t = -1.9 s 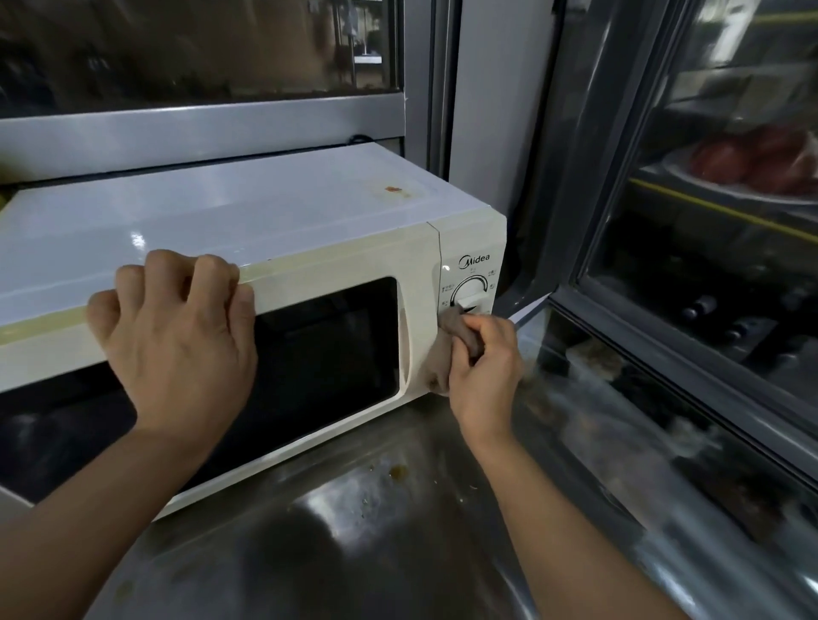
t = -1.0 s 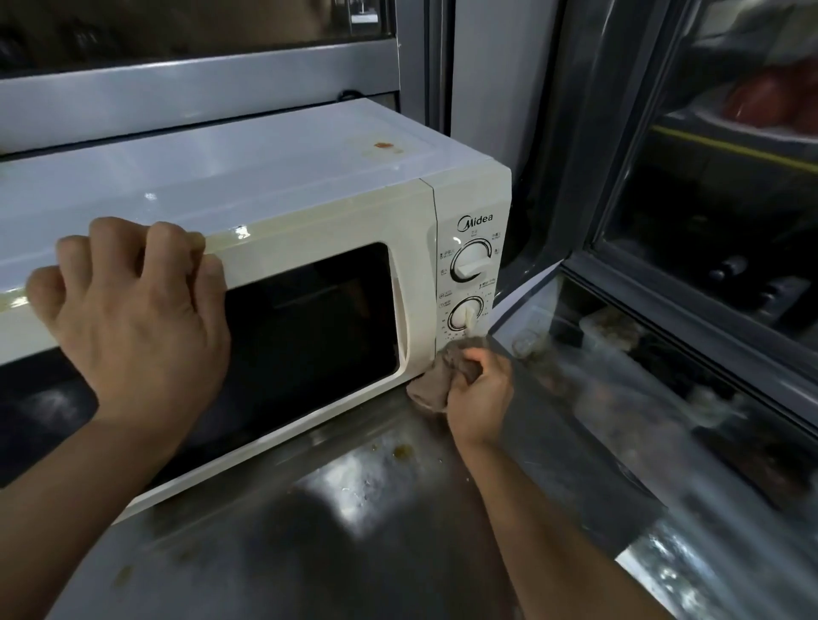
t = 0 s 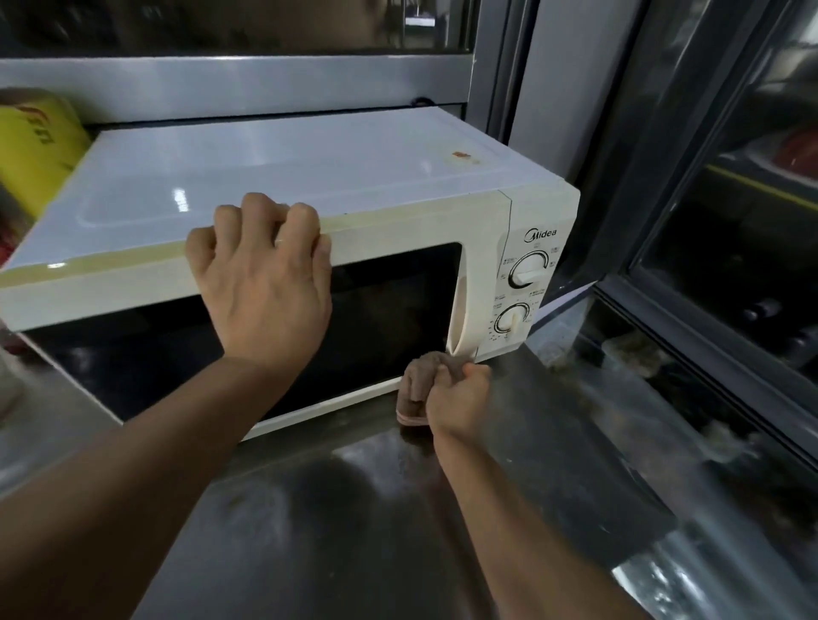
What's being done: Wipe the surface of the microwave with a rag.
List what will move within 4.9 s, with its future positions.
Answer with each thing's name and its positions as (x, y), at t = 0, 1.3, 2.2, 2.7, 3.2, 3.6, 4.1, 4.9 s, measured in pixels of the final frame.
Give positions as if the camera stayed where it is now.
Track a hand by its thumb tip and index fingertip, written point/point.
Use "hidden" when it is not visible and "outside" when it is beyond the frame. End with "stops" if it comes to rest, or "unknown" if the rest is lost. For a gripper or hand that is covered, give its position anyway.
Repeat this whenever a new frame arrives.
brown cloth rag: (423, 384) (413, 384) (123, 480) (105, 469) (44, 361) (137, 468) (245, 440) (404, 352)
left hand: (308, 231)/(291, 231) (104, 329)/(98, 255) outside/(43, 256) outside/(31, 251) outside/(10, 252) outside/(15, 259) outside/(19, 265) outside/(34, 275)
right hand: (446, 368)/(454, 367) (431, 372)/(444, 368) (180, 467)/(123, 478) (129, 458)/(136, 443) (36, 356)/(60, 342) (143, 463)/(147, 451) (256, 441)/(259, 418) (422, 345)/(434, 327)

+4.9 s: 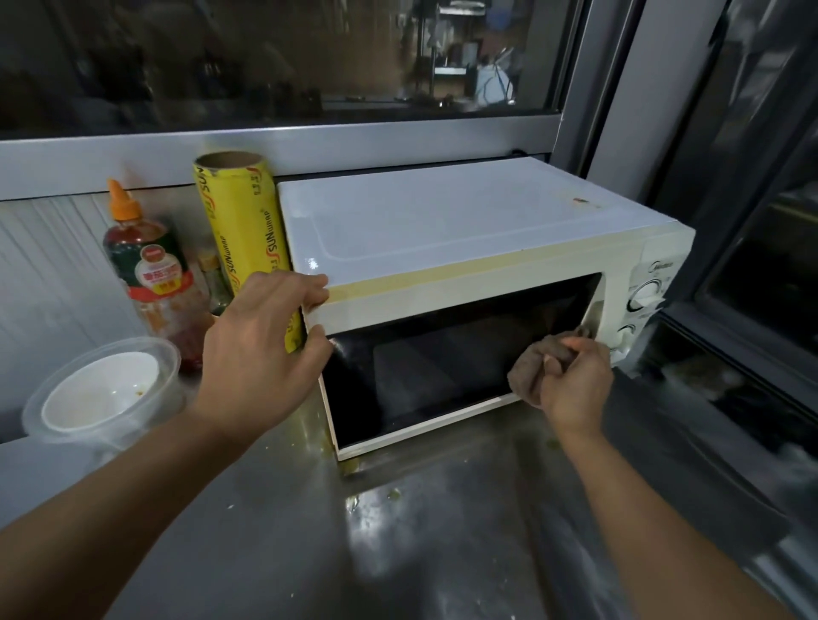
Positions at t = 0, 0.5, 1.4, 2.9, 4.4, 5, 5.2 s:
brown cloth rag: (537, 366) (550, 314) (430, 363) (502, 375) (356, 449) (526, 478) (570, 452)
left hand: (318, 321)/(323, 295) (312, 330)/(325, 292) (306, 349)/(327, 292) (327, 346)/(327, 288) (321, 367)/(324, 289) (394, 474)/(430, 399) (416, 494)/(445, 443)
right hand: (556, 359)/(564, 344) (569, 300)/(581, 281) (435, 365)/(435, 344) (519, 372)/(513, 352) (379, 435)/(385, 419) (546, 468)/(535, 440) (581, 443)/(573, 416)

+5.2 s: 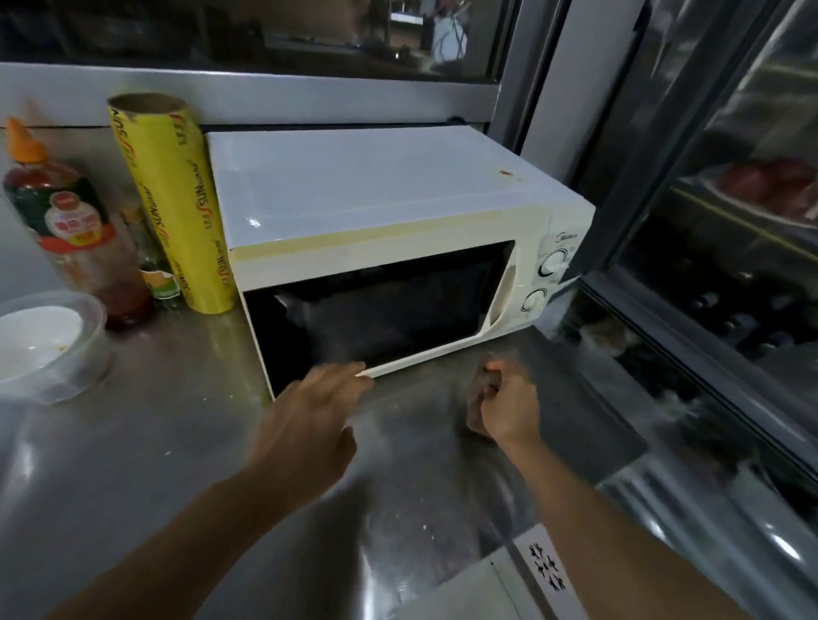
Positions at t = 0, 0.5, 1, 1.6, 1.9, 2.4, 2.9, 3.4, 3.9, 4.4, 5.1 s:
brown cloth rag: (481, 396) (423, 418) (319, 462) (188, 525) (119, 488) (114, 349) (68, 361) (143, 271) (220, 253) (246, 251) (227, 246)
left hand: (340, 430)/(369, 388) (308, 486)/(333, 433) (202, 513)/(212, 460) outside outside outside outside outside/(15, 212) (127, 184)/(169, 138) (160, 201)/(211, 166) (172, 200)/(219, 167)
right hand: (490, 388)/(486, 366) (431, 417)/(410, 418) (325, 471)/(304, 441) (202, 502)/(187, 521) (141, 467)/(113, 488) (134, 382)/(108, 350) (68, 398)/(58, 362) (154, 317)/(122, 293) (217, 306)/(211, 249) (242, 297)/(232, 241) (222, 281)/(226, 237)

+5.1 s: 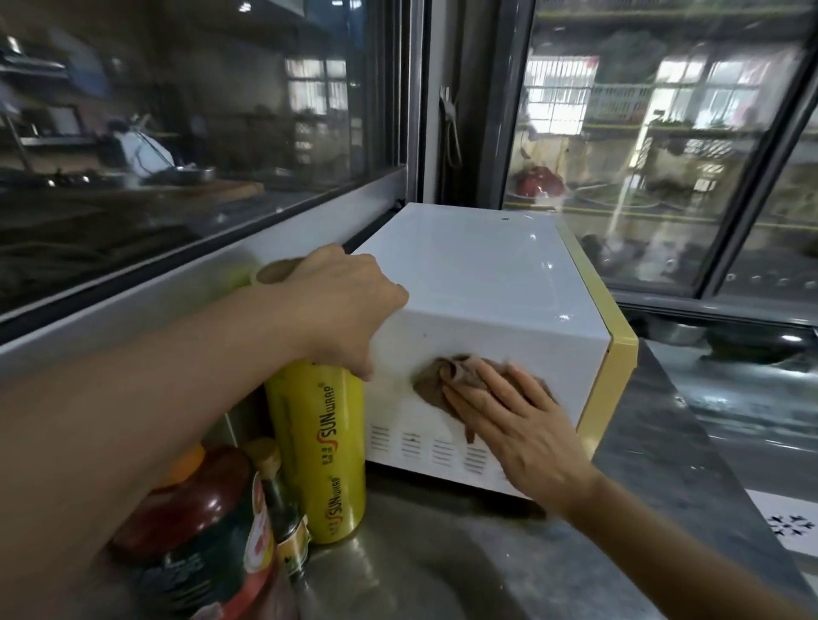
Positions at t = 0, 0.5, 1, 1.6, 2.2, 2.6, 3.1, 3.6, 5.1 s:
brown cloth rag: (454, 382) (418, 336) (396, 340) (400, 401) (468, 452) (527, 425) (518, 463) (402, 435) (606, 378)
left hand: (385, 373)/(404, 305) (353, 380)/(397, 292) (361, 369)/(398, 287) (362, 369)/(397, 291) (384, 407)/(427, 292) (390, 409)/(430, 292) (388, 403)/(430, 290) (389, 389)/(431, 283) (405, 385)/(431, 289)
right hand: (486, 418)/(450, 373) (448, 363)/(418, 325) (410, 373)/(381, 331) (431, 443)/(400, 395) (506, 488)/(474, 446) (555, 460)/(527, 417) (545, 504)/(504, 459) (408, 479)/(377, 445) (618, 384)/(627, 367)

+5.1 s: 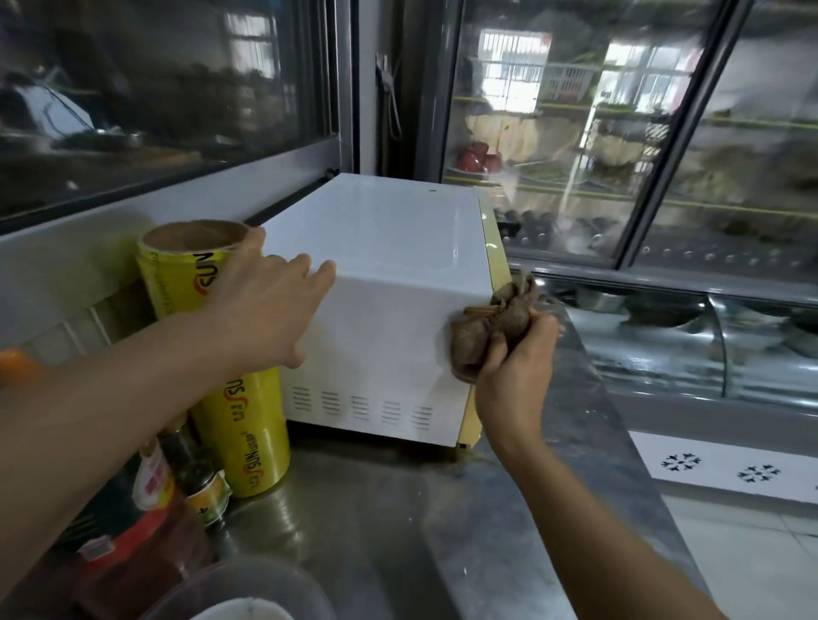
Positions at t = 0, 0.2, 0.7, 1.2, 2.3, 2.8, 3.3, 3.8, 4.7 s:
brown cloth rag: (492, 332) (476, 382) (460, 444) (459, 473) (452, 467) (460, 285) (346, 310) (342, 264) (475, 306)
left hand: (310, 345)/(335, 254) (310, 343)/(329, 261) (316, 345)/(330, 267) (314, 350)/(328, 264) (304, 342)/(328, 261) (274, 327)/(288, 263) (264, 329)/(285, 269) (283, 320)/(285, 235) (319, 342)/(327, 263)
right hand: (502, 338)/(508, 322) (488, 386)/(492, 368) (475, 448)/(472, 440) (474, 465)/(491, 456) (466, 483)/(456, 442) (476, 321)/(454, 281) (314, 343)/(292, 309) (361, 291)/(335, 257) (485, 336)/(475, 286)

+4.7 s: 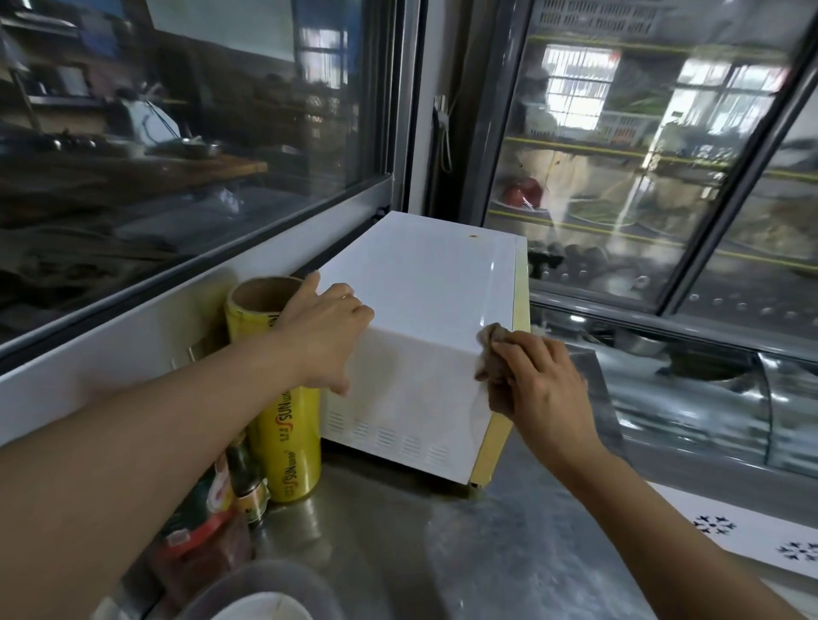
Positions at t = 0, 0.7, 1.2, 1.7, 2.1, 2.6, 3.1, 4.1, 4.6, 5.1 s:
brown cloth rag: (496, 367) (545, 478) outside hidden hidden hidden outside outside (781, 406) (670, 446)
left hand: (357, 387)/(371, 317) (389, 493)/(384, 389) outside unknown
right hand: (502, 394)/(497, 350) (555, 479)/(552, 444) outside unknown

